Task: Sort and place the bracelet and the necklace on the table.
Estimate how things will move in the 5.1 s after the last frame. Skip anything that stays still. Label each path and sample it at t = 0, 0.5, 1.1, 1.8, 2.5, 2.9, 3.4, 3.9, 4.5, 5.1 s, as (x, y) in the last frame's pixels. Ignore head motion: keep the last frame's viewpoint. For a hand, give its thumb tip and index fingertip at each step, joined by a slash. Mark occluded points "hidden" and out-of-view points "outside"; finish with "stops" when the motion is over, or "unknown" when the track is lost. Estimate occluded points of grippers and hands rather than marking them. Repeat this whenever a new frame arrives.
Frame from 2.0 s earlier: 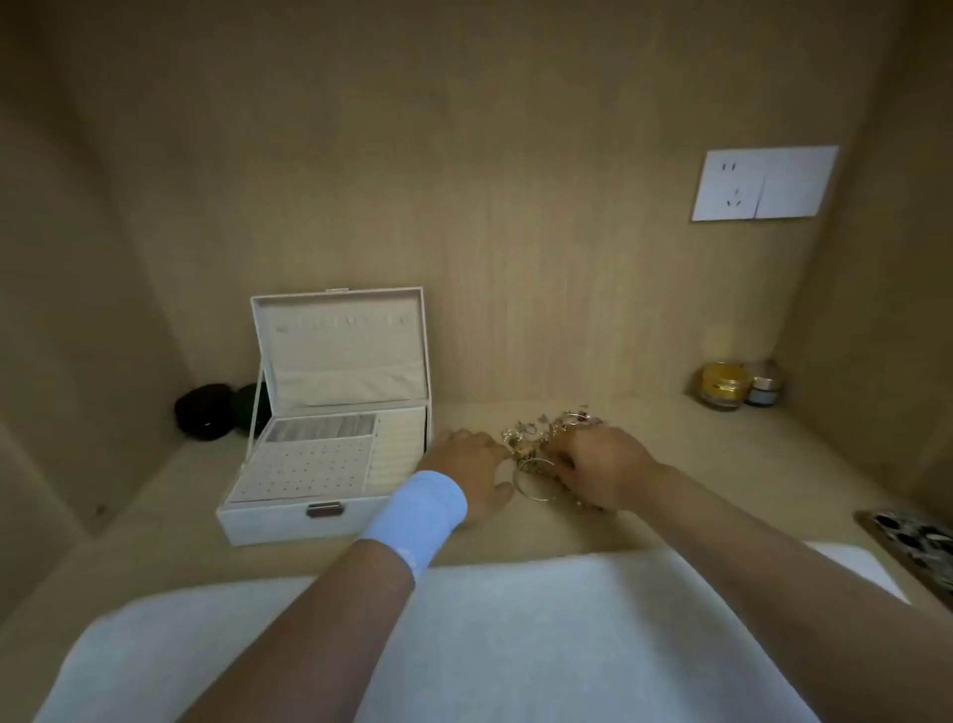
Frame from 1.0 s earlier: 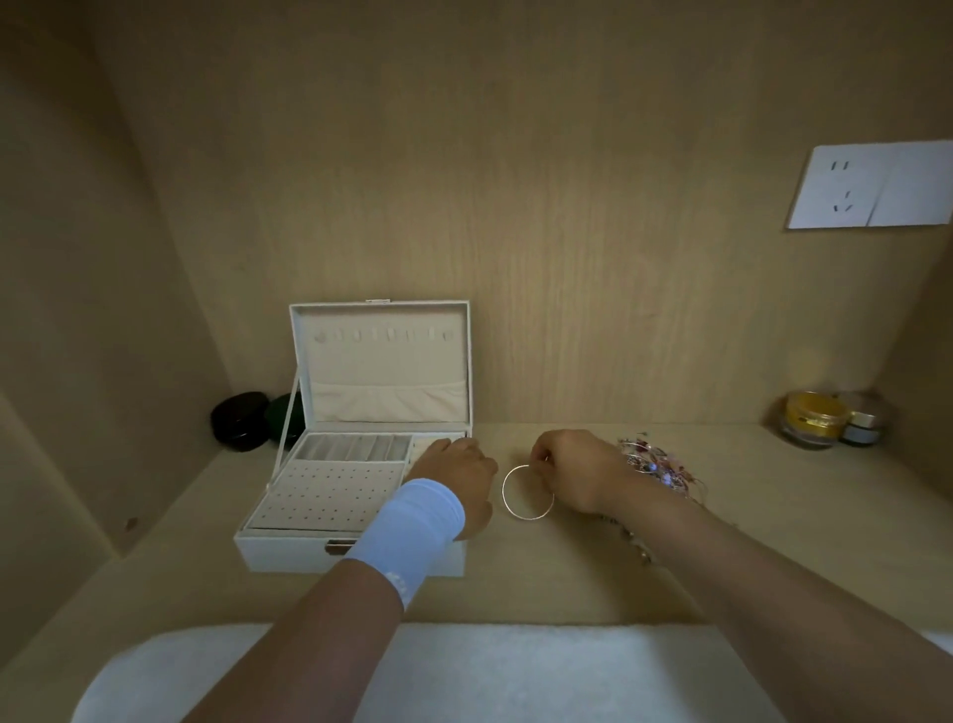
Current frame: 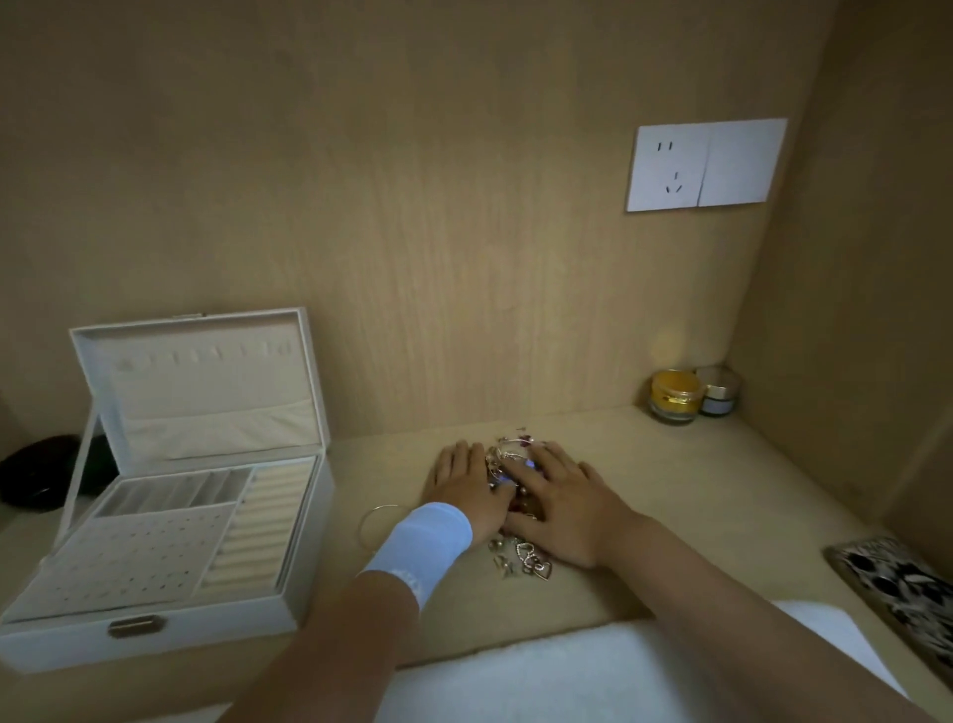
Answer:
thin metal bangle: (386, 528) (386, 528) (386, 528) (386, 528) (386, 528) (386, 528) (386, 528) (386, 528) (386, 528) (396, 486)
thin metal bangle: hidden hidden hidden hidden hidden (565, 440) (562, 403) (517, 461) (477, 530) (443, 457)
thin metal bangle: hidden hidden hidden hidden hidden hidden (591, 453) (588, 455) (568, 421) (443, 492)
tangled pile of colorful jewelry: (515, 499) (567, 489) (577, 481) stops
left hand: (506, 478)/(477, 439) (547, 462)/(548, 426) (412, 524)/(435, 490) (468, 448)/(477, 439) (520, 426)/(525, 398) (562, 424)/(579, 419) (556, 386)/(569, 383) (523, 435)/(534, 435) (482, 499)/(491, 493) (380, 491)/(404, 489)
right hand: (505, 516)/(503, 452) (560, 488)/(561, 441) (497, 524)/(511, 520) (521, 438)/(503, 434) (598, 410)/(587, 411) (583, 442)/(596, 449) (597, 393)/(586, 392) (593, 433)/(594, 441) (572, 389)/(560, 393) (454, 455)/(444, 468)

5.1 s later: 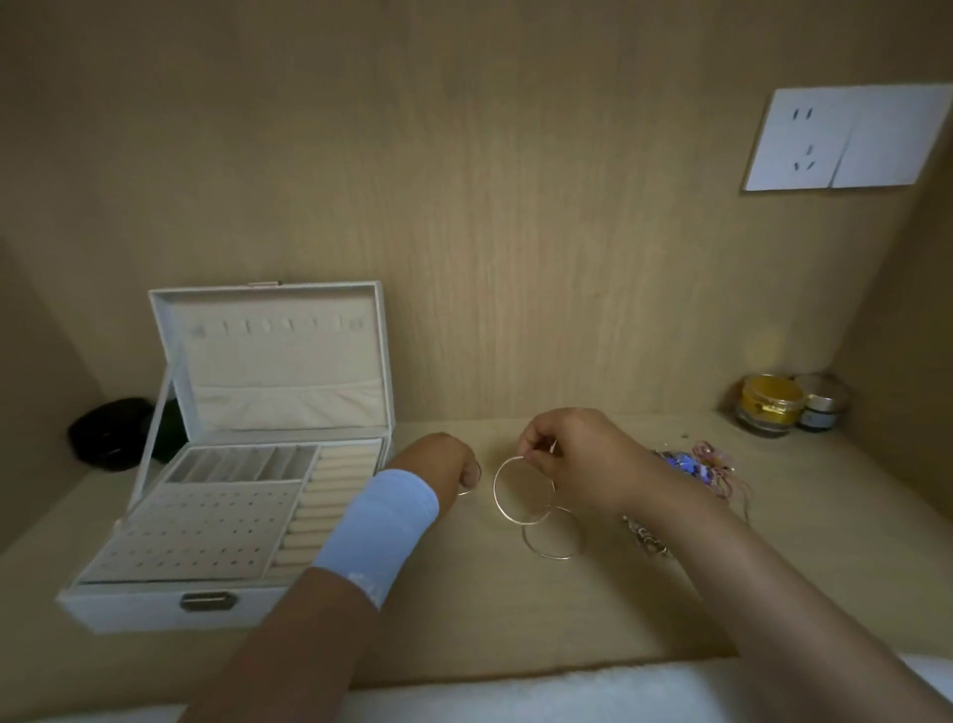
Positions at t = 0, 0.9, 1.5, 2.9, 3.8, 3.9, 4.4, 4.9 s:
thin metal bangle: (460, 477) (454, 445) stops
thin metal bangle: (524, 490) (464, 529) hidden (457, 483) stops
dark beaded bracelet: hidden hidden hidden (639, 471) (522, 499) (520, 495) (519, 478) (514, 478)
left hand: (446, 481)/(469, 481) (484, 521)/(482, 480) (473, 471)/(455, 458) (632, 457)/(632, 463) (503, 481)/(511, 481) (503, 478)/(509, 480) (546, 487)/(527, 444) (621, 462)/(618, 441)
right hand: (531, 451)/(521, 463) (532, 535)/(526, 526) (493, 453)/(502, 449) (651, 445)/(644, 450) (527, 482)/(522, 476) (524, 478)/(521, 469) (635, 457)/(624, 453) (633, 462)/(636, 463)

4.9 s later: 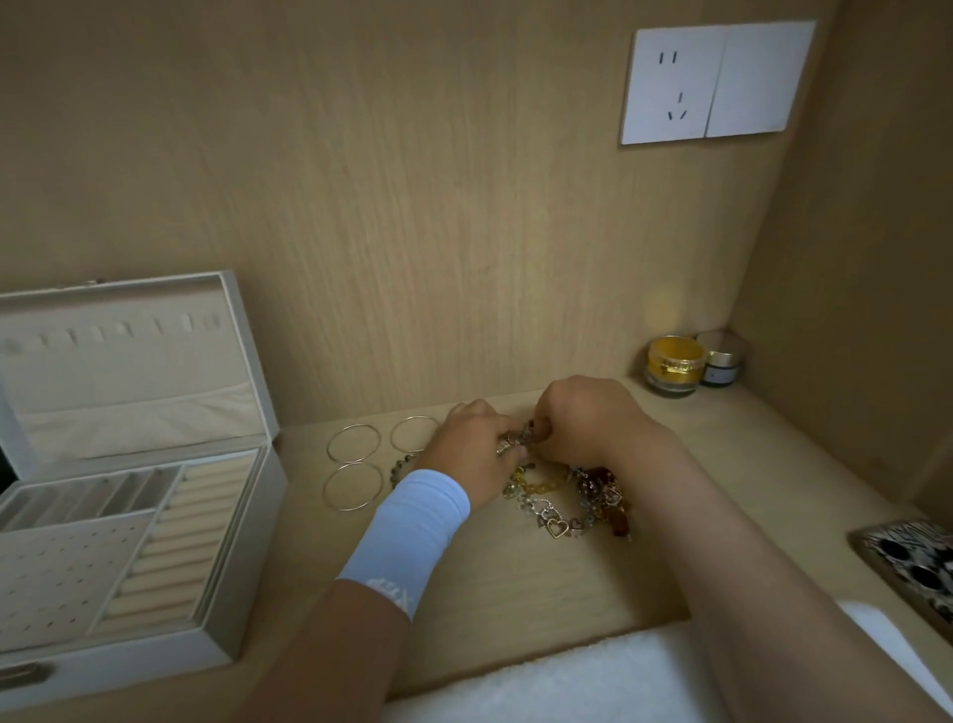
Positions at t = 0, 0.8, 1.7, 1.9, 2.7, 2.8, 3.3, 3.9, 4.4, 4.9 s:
amber beaded bracelet: (541, 476) (451, 465) (377, 532) (360, 547) (349, 548) stops
small gold ring cluster: hidden hidden hidden hidden (561, 427) (564, 426) (494, 481) (467, 535) stops
left hand: (523, 441)/(522, 420) (429, 450)/(435, 445) (377, 546)/(350, 511) (382, 530)/(356, 491) (552, 432)/(557, 415) (556, 419)/(559, 407) (484, 480)/(488, 465) (469, 521)/(471, 523) (496, 460)/(505, 441) (575, 418)/(588, 413)
right hand: (537, 440)/(542, 440) (469, 449)/(466, 424) (365, 526)/(372, 528) (421, 465)/(416, 476) (564, 416)/(565, 421) (558, 410)/(554, 411) (499, 474)/(492, 472) (542, 494)/(546, 487) (564, 454)/(561, 458) (653, 408)/(639, 411)

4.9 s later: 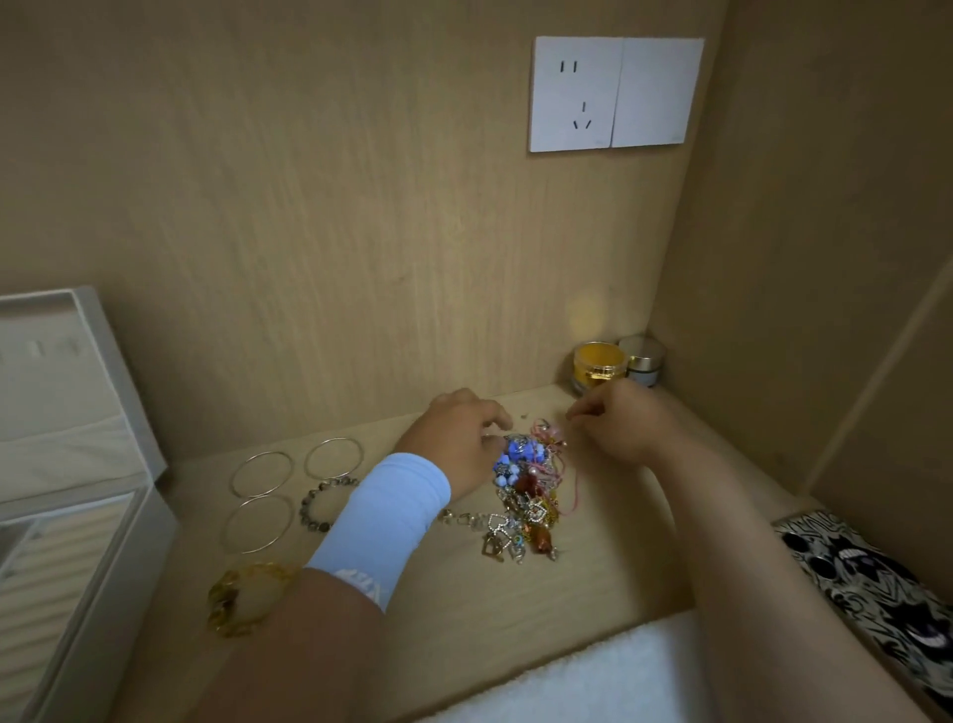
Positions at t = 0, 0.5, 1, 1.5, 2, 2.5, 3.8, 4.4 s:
pink cord necklace: (557, 459) (539, 459) (518, 450) (501, 453) (497, 458) (468, 369) (493, 363) (503, 354)
left hand: (499, 432)/(513, 426) (504, 462)/(507, 447) (476, 447)/(482, 440) (453, 438)/(466, 426) (449, 425)/(463, 408) (471, 369)/(486, 372) (478, 408)/(498, 407) (463, 420)/(477, 430)
right hand: (578, 416)/(565, 420) (548, 444)/(554, 444) (541, 400)/(515, 399) (520, 418)/(470, 418) (481, 439)/(484, 435) (495, 313)/(482, 315) (501, 316)/(500, 350) (547, 269)/(541, 299)

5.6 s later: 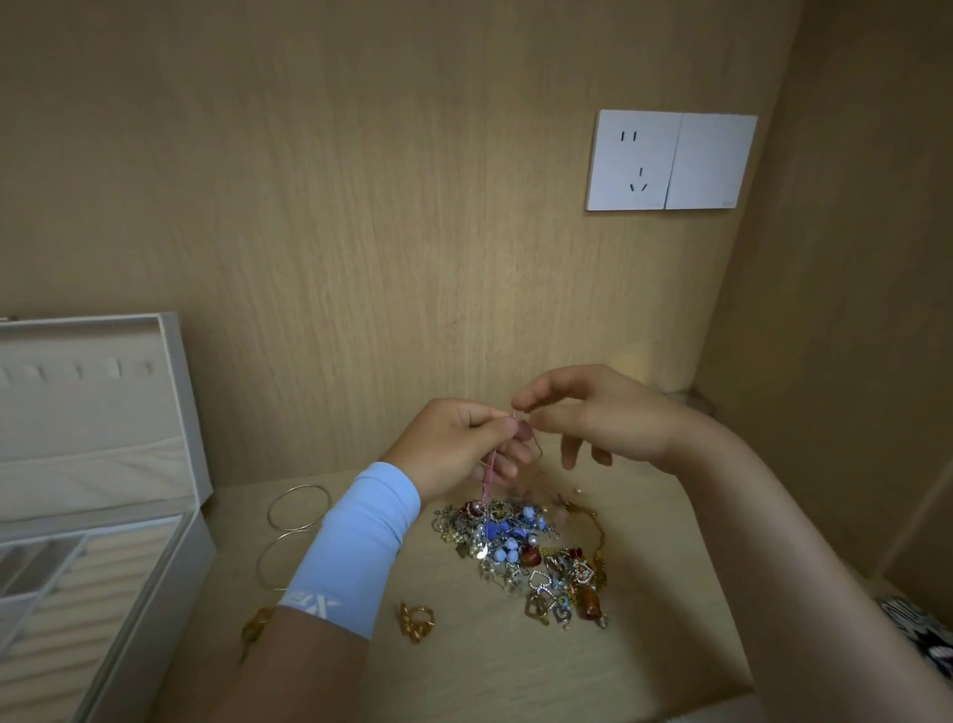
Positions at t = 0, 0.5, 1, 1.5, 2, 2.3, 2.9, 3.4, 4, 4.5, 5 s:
pink cord necklace: (514, 438) (507, 430) (510, 432) (515, 478) (495, 483) (500, 472) (562, 429) (520, 385) (554, 409) (586, 405) (596, 431)
left hand: (514, 425)/(530, 439) (507, 423)/(513, 429) (478, 421)/(502, 431) (487, 472)/(511, 442) (481, 474)/(494, 440) (483, 467)/(495, 431) (541, 421)/(533, 426) (420, 321)/(421, 334) (536, 405)/(536, 399) (570, 342)/(596, 365) (540, 413)/(544, 417)
right hand: (530, 420)/(519, 407) (522, 414)/(515, 423) (534, 399)/(531, 412) (517, 459)/(493, 448) (481, 476)/(482, 474) (496, 464)/(498, 476) (530, 409)/(522, 422) (557, 420)/(555, 431) (575, 382)/(571, 403) (575, 400)/(543, 420) (629, 442)/(644, 463)

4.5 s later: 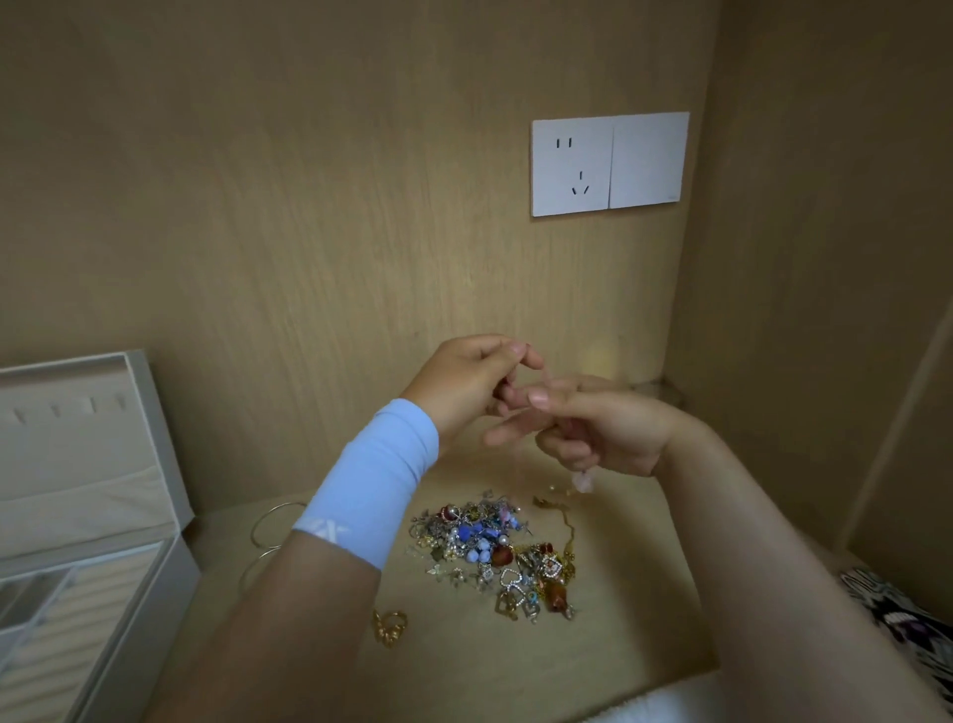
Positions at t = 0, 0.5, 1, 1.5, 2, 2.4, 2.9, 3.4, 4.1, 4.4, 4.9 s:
pink cord necklace: (527, 407) (556, 429) (531, 467) (538, 460) (523, 465) (508, 470) stops
thin chain necklace: hidden hidden hidden hidden (464, 575) (464, 575) (459, 581) (433, 512) (424, 425) (427, 444) (463, 433)
left hand: (516, 347)/(541, 368) (506, 416)/(510, 420) (493, 460)/(478, 461) (492, 458)/(502, 455) (426, 516)/(441, 517) (430, 583)/(435, 574) (424, 591)/(431, 581) (415, 509)/(410, 507) (369, 412)/(391, 408) (344, 369)/(364, 360) (364, 438)/(380, 437)
right hand: (523, 402)/(499, 424) (596, 437)/(610, 457) (575, 460)/(570, 453) (584, 456)/(570, 449) (476, 493)/(475, 490) (460, 592)/(453, 574) (452, 608)/(447, 584) (419, 549)/(416, 556) (445, 407)/(434, 436) (421, 418)/(404, 506) (530, 424)/(537, 447)

